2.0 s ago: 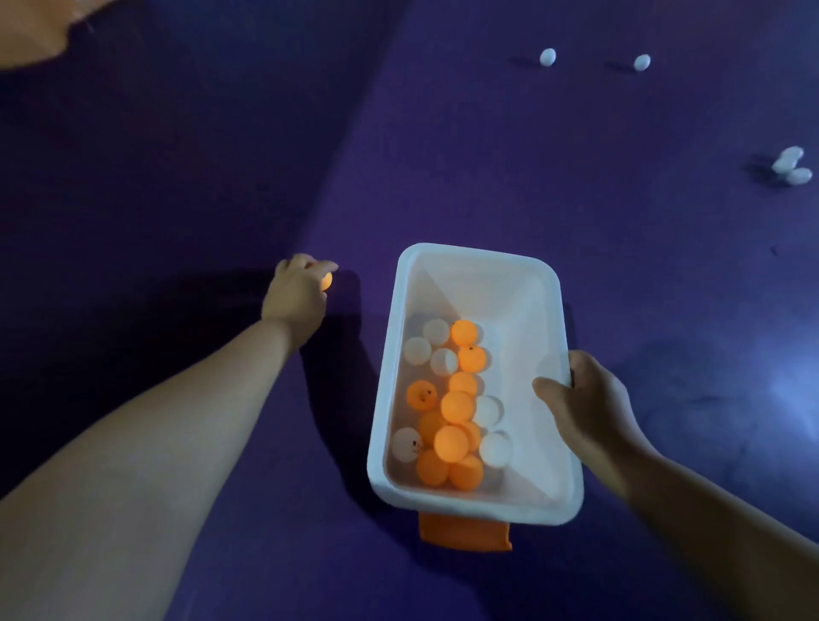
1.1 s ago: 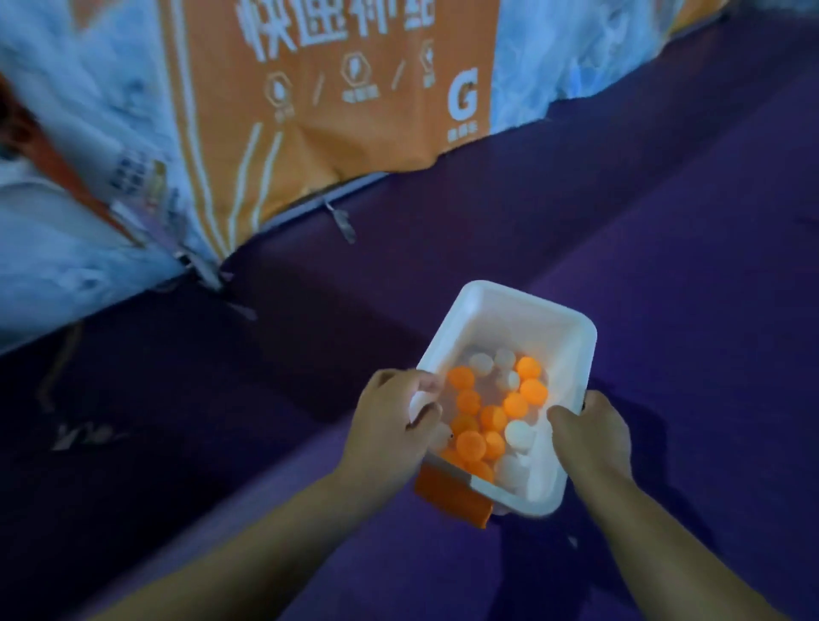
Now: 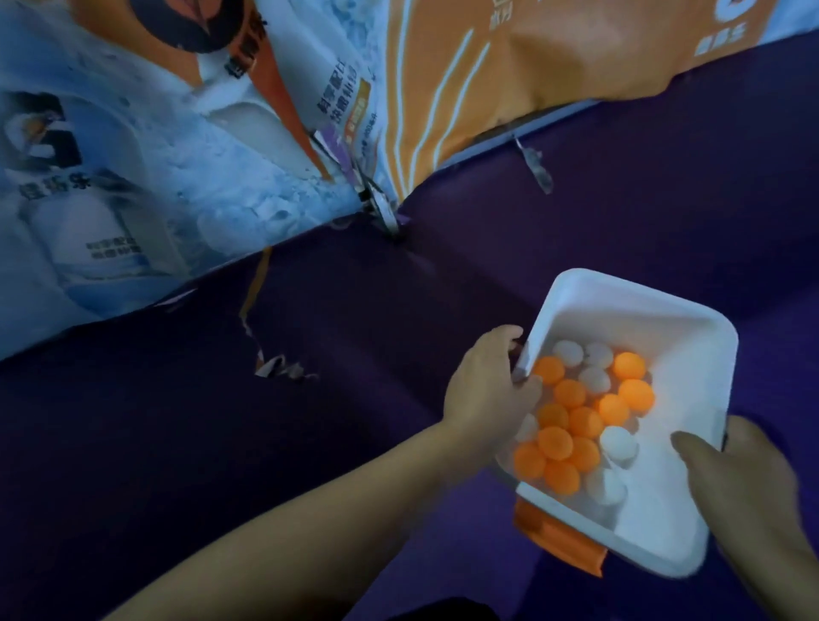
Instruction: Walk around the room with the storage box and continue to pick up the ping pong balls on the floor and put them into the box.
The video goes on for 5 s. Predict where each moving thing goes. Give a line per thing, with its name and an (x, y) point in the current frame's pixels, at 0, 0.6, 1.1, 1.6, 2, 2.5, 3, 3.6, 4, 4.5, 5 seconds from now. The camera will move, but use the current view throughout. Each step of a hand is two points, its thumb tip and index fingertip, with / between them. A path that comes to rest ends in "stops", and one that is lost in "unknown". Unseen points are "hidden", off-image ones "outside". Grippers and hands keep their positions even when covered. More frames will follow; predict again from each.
white storage box with orange latches: (621, 420) outside hidden hidden hidden hidden hidden hidden hidden hidden hidden
left hand: (534, 373)/(522, 327) (760, 330)/(744, 287) unknown
right hand: (678, 433)/(675, 439) outside unknown

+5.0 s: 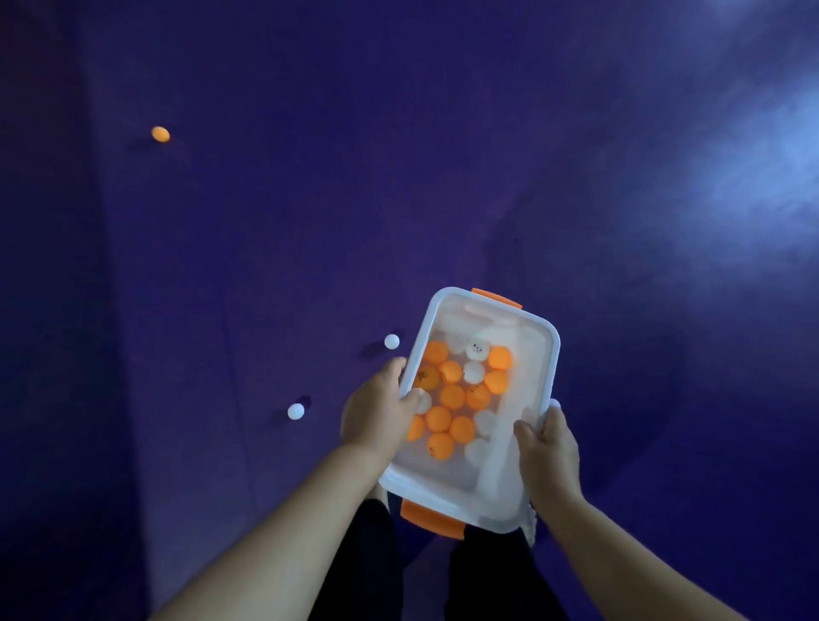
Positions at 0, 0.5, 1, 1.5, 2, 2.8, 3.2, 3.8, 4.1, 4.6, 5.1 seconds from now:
white storage box with orange latches: (473, 410) (462, 351) (457, 346) (437, 353) (425, 365) (499, 366) (504, 377) (498, 382) stops
white ping pong ball: (392, 341) (392, 341) (420, 329) (499, 393) stops
white ping pong ball: (296, 411) (296, 411) (296, 411) (296, 411) (323, 383) (477, 401) stops
white ping pong ball: (558, 441) (558, 441) (558, 441) (558, 441) (558, 441) (558, 441) (558, 441) (556, 449) (561, 442) (489, 380) hidden
white ping pong ball: (544, 431) (544, 431) (544, 431) (544, 431) (544, 431) (544, 431) (544, 431) (544, 431) (555, 428) (520, 389) hidden
left hand: (418, 381)/(408, 361) (395, 353)/(391, 335) (428, 333)/(422, 318) (341, 382)/(336, 369) (326, 383)/(314, 374) (461, 364)/(460, 364) (471, 368)/(469, 370) (466, 371)/(461, 374) stops
right hand: (525, 425)/(535, 435) (491, 355)/(495, 358) (483, 341)/(485, 343) (460, 348)/(462, 343) (447, 358)/(449, 354) (530, 363)/(539, 369) (562, 437)/(563, 433) (543, 444)/(554, 435) (548, 427)/(559, 433) (530, 397)/(541, 374) (544, 420)/(538, 399)

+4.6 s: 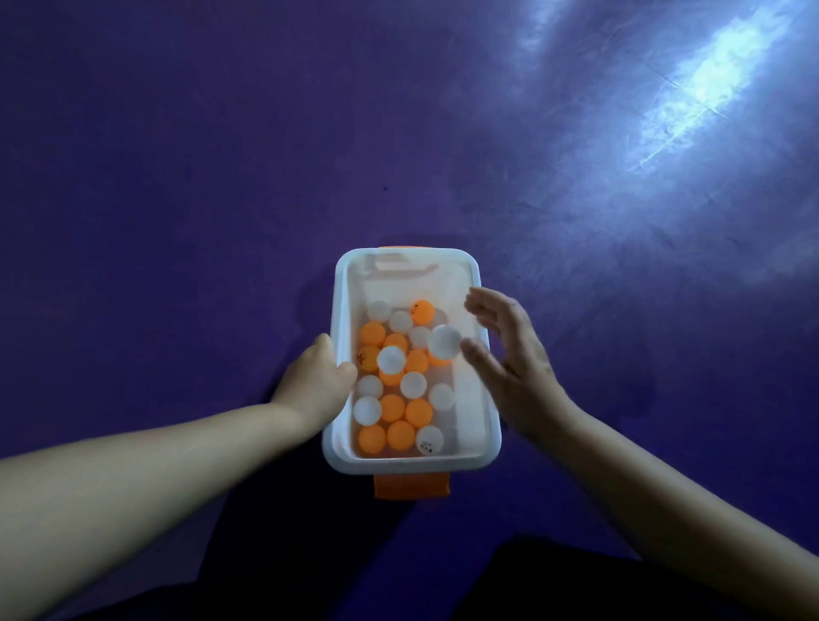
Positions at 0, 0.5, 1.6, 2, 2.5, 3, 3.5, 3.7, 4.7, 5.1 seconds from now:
white storage box with orange latches: (409, 360) (411, 360) (283, 215) hidden hidden hidden hidden hidden outside outside
left hand: (343, 360)/(333, 366) (344, 359)/(333, 367) (197, 245)/(181, 257) unknown
right hand: (462, 339)/(469, 293) (520, 409)/(496, 379) (365, 202)/(363, 184) unknown

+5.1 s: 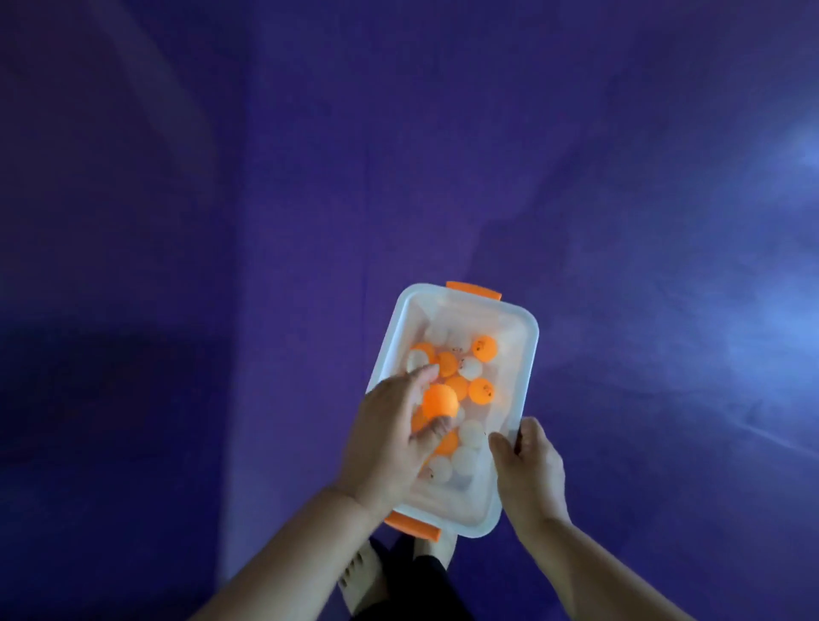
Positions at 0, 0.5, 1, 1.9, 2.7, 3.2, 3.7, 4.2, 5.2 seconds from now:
white storage box with orange latches: (453, 407) hidden hidden hidden hidden hidden hidden hidden outside

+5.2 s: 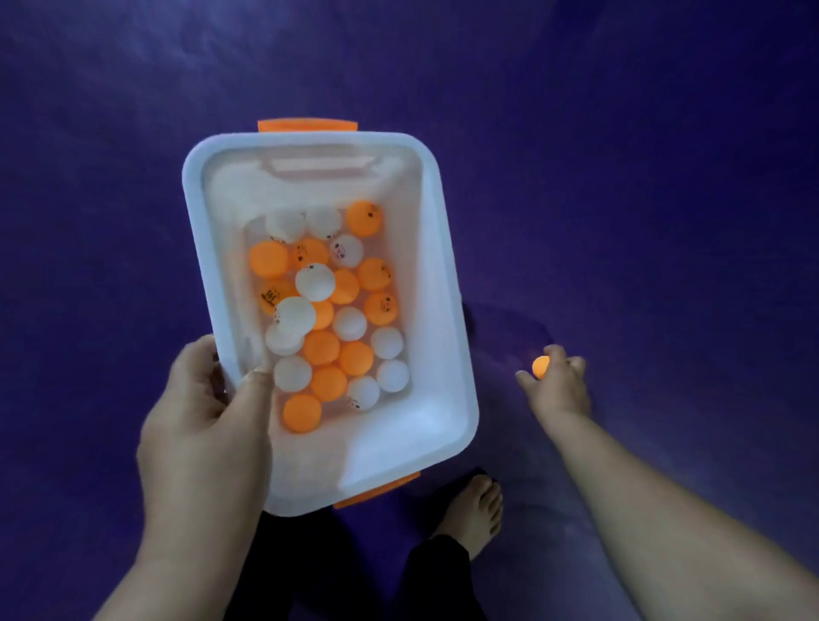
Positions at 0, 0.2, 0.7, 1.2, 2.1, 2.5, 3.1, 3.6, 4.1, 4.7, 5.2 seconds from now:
white storage box with orange latches: (333, 320) (311, 307) (261, 264) hidden hidden hidden hidden hidden hidden hidden hidden
orange ping pong ball: (541, 366) (524, 348) (502, 315) hidden (475, 81) stops
white ping pong ball: (458, 301) (458, 301) (458, 279) hidden hidden hidden hidden hidden hidden hidden hidden
left hand: (268, 352)/(277, 338) (246, 336)/(251, 321) (189, 301)/(176, 287) unknown
right hand: (521, 374)/(547, 354) (517, 346)/(520, 345) (441, 268)/(458, 279) unknown

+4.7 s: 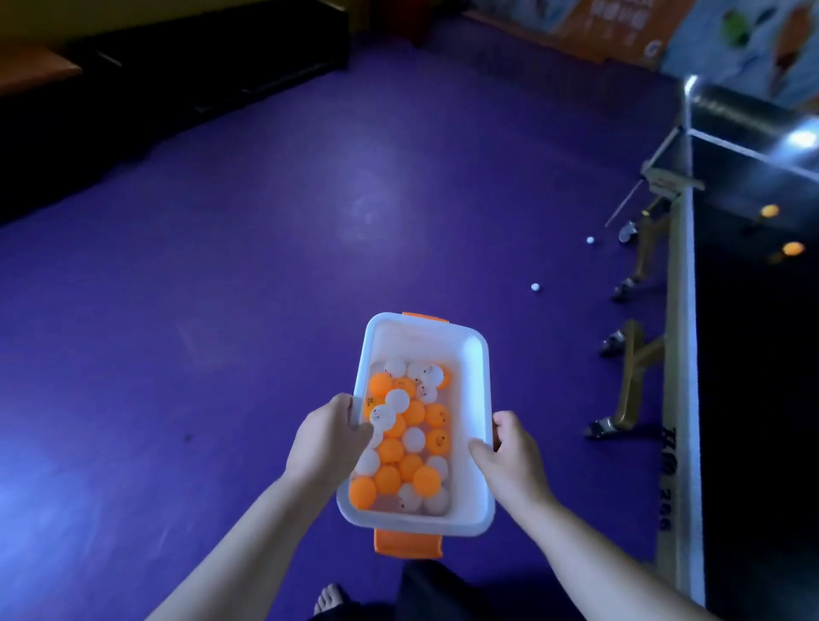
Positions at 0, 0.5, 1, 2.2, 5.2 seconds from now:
white storage box with orange latches: (418, 424) (462, 273) (470, 177) (537, 106) (563, 191)
left hand: (359, 421)/(356, 425) (424, 263)/(423, 261) (438, 170)/(437, 167) (519, 96)/(517, 92) (558, 191)/(554, 189)
right hand: (473, 443)/(483, 431) (496, 296)/(503, 290) (496, 193)/(502, 189) (551, 118)/(556, 122) unknown

